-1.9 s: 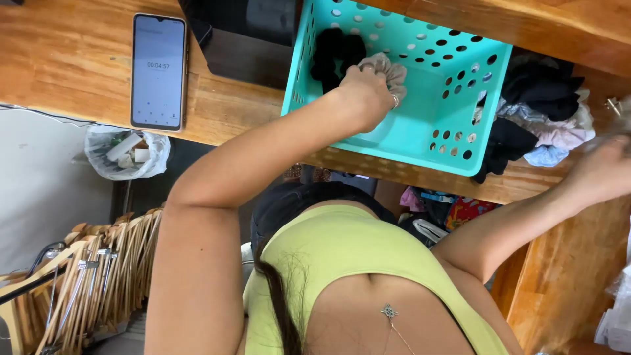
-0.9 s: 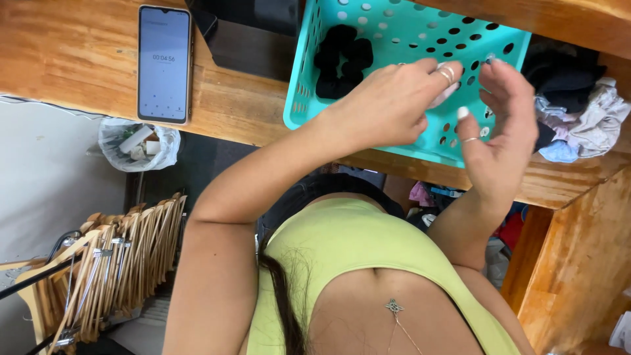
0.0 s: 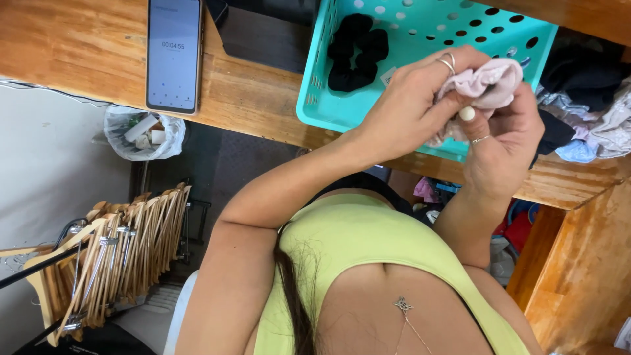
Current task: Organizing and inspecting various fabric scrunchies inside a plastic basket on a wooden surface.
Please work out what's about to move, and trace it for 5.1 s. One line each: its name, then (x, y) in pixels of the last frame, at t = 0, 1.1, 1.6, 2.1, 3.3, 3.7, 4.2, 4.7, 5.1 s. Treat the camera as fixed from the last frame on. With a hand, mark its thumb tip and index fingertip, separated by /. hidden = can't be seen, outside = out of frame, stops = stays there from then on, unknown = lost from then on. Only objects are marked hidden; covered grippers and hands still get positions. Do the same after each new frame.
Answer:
dusty pink satin scrunchie: (481, 94) hidden (604, 97) (609, 109) (609, 109) (609, 109) (521, 116) (452, 130) (434, 96)
small black scrunchie: (356, 52) (357, 37) (350, 51) (451, 91) outside outside outside stops
left hand: (469, 89)/(487, 76) (365, 99)/(384, 72) (326, 95)/(340, 101) (410, 115)/(440, 91) (422, 119)/(446, 112) (424, 129)/(436, 116) (454, 141)/(494, 115) (421, 152)/(459, 92) (409, 87)/(408, 69)

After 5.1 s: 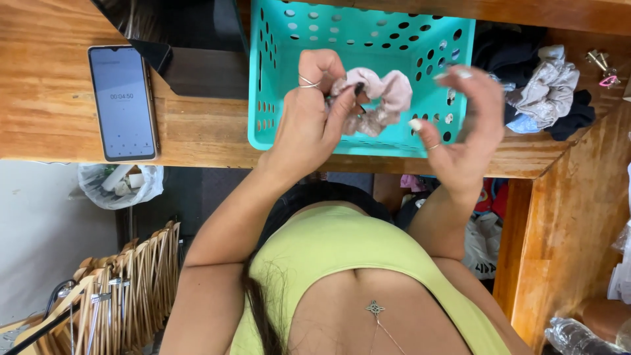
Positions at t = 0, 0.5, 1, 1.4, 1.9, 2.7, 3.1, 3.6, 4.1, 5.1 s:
beige satin scrunchie: (547, 91) (532, 87) (460, 96) (413, 110) (412, 113) (378, 61) (368, 56) stops
dusty pink satin scrunchie: (373, 100) (317, 49) (305, 65) stops
large black scrunchie: (507, 53) (507, 53) (507, 53) (507, 53) (507, 53) (495, 54) (514, 103) (418, 93) (321, 92) (285, 109)
black fabric scrunchie: (484, 118) (484, 118) (484, 118) (484, 118) (484, 118) (484, 118) (479, 121) (475, 123) (473, 124) (371, 101)
left hand: (350, 94)/(344, 79) (302, 76)/(317, 46) (400, 134)/(382, 38) (383, 122)/(385, 89) (383, 126)/(404, 82) (366, 101)/(367, 54) (427, 139)/(416, 56) (356, 103)/(374, 90) (316, 101)/(322, 80) (362, 81)/(362, 82)
right hand: (429, 119)/(460, 78) (522, 106)/(539, 90) (488, 117)/(507, 105) (455, 116)/(460, 85) (413, 120)/(435, 96) (502, 74)/(517, 41) (551, 98)/(553, 97) (480, 87)/(488, 84) (472, 124)/(482, 101) (393, 116)/(411, 86)

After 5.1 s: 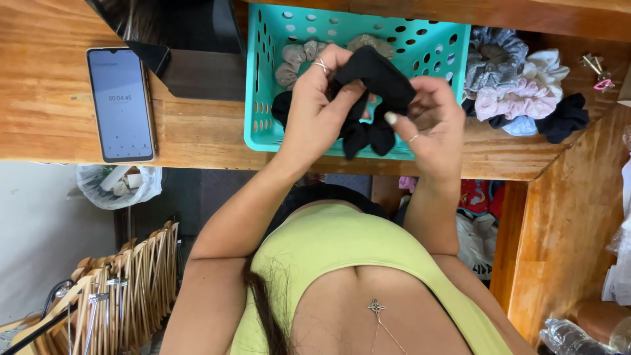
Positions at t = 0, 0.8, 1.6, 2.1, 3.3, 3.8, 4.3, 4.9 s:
black fabric scrunchie: (373, 99) (367, 113) stops
grey floral scrunchie: (495, 59) (492, 61) (437, 97) (409, 110) (378, 105) (360, 115) stops
cream patterned scrunchie: hidden hidden hidden hidden (473, 75) (498, 90) (383, 119) (413, 102)
left hand: (363, 79)/(363, 80) (347, 116)/(348, 85) (378, 97)/(383, 99) (391, 108)/(399, 87) (369, 111)/(362, 53) (386, 112)/(377, 53) (358, 103)/(372, 74) (387, 116)/(384, 60)
right hand: (394, 114)/(412, 83) (490, 96)/(495, 68) (503, 83)/(513, 77) (444, 86)/(449, 82) (461, 96)/(460, 85) (529, 95)/(538, 98) (430, 104)/(443, 91) (446, 102)/(455, 64)

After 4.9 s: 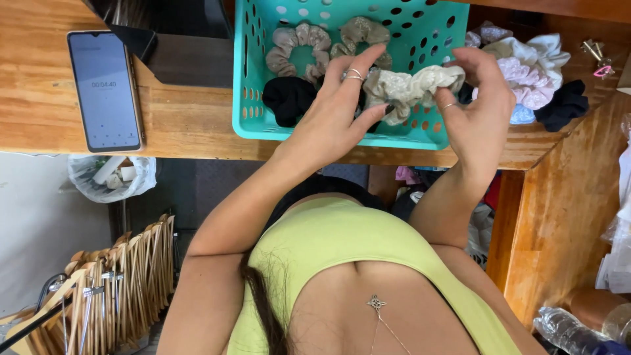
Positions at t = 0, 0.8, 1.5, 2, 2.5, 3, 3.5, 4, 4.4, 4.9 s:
cream patterned scrunchie: (412, 91) (417, 79) (408, 62) stops
pale pink scrunchie: (527, 83) (554, 58) (354, 63) (330, 45) stops
ivory scrunchie: (511, 50) (511, 50) (511, 50) (532, 58) (404, 100) (396, 98) (320, 30) (295, 30) stops
pink speckled scrunchie: (485, 36) (485, 36) (485, 36) (485, 36) (485, 36) (485, 36) (485, 36) (535, 38) (411, 72) (386, 99)
left hand: (385, 106)/(382, 48) (382, 113)/(395, 68) (336, 67)/(335, 31) (342, 86)/(322, 20) (378, 104)/(382, 63) (372, 123)/(384, 45) (314, 65)/(302, 8) (376, 114)/(376, 48) (391, 100)/(380, 36) (363, 113)/(364, 81)
right hand: (445, 92)/(455, 52) (557, 79)/(572, 61) (509, 71)/(509, 64) (531, 71)/(541, 66) (438, 93)/(455, 81) (425, 88)/(443, 74) (491, 72)/(494, 54) (529, 72)/(543, 70) (433, 101)/(449, 65) (420, 92)/(442, 78)

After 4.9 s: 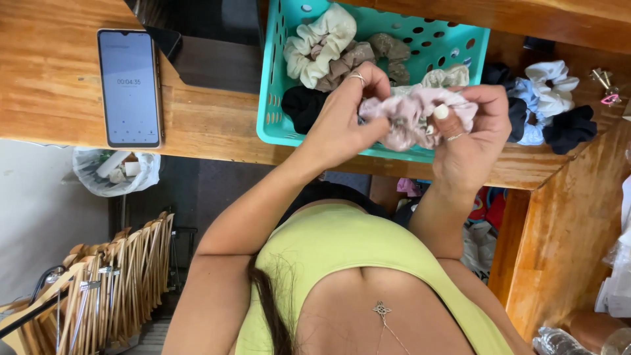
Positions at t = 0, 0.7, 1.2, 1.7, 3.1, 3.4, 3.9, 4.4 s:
pink speckled scrunchie: (418, 116) (413, 97) (413, 51) stops
black satin scrunchie: (514, 116) (514, 116) (514, 116) (516, 105) (423, 105) (388, 102) (361, 104) (374, 110)
charcoal black scrunchie: (497, 76) (497, 76) (497, 76) (497, 76) (497, 76) (497, 76) (496, 80) (492, 100)
left hand: (384, 127)/(388, 96) (378, 75)/(383, 58) (367, 99)/(369, 57) (358, 96)/(367, 47) (395, 133)/(396, 62) (354, 103)/(355, 41) (326, 95)/(355, 46) (392, 112)/(401, 65)
right hand: (442, 110)/(463, 98) (438, 90)/(463, 88) (522, 86)/(539, 84) (519, 115)/(528, 110) (411, 134)/(441, 89) (462, 111)/(496, 85) (470, 106)/(484, 90) (491, 114)/(503, 101)

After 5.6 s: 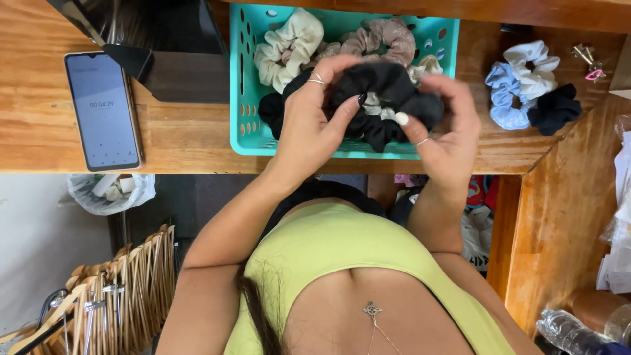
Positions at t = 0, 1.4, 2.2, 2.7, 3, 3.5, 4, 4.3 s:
light blue patterned scrunchie: (502, 79) (380, 116) (349, 101) (348, 113) (310, 70) (277, 76) stops
white scrunchie: (532, 67) (532, 67) (532, 67) (532, 67) (528, 60) (583, 61) (376, 99) (383, 109)
left hand: (357, 100)/(359, 61) (357, 97)/(352, 92) (319, 91)/(309, 58) (332, 95)/(324, 36) (311, 79)/(323, 49) (374, 115)/(352, 57) (346, 102)/(366, 73) (354, 116)/(342, 67)
right hand: (403, 119)/(425, 79) (411, 133)/(428, 88) (407, 106)/(420, 90) (418, 101)/(426, 84) (521, 81)/(549, 48) (580, 78)/(603, 76) (396, 138)/(433, 68) (403, 105)/(409, 96)

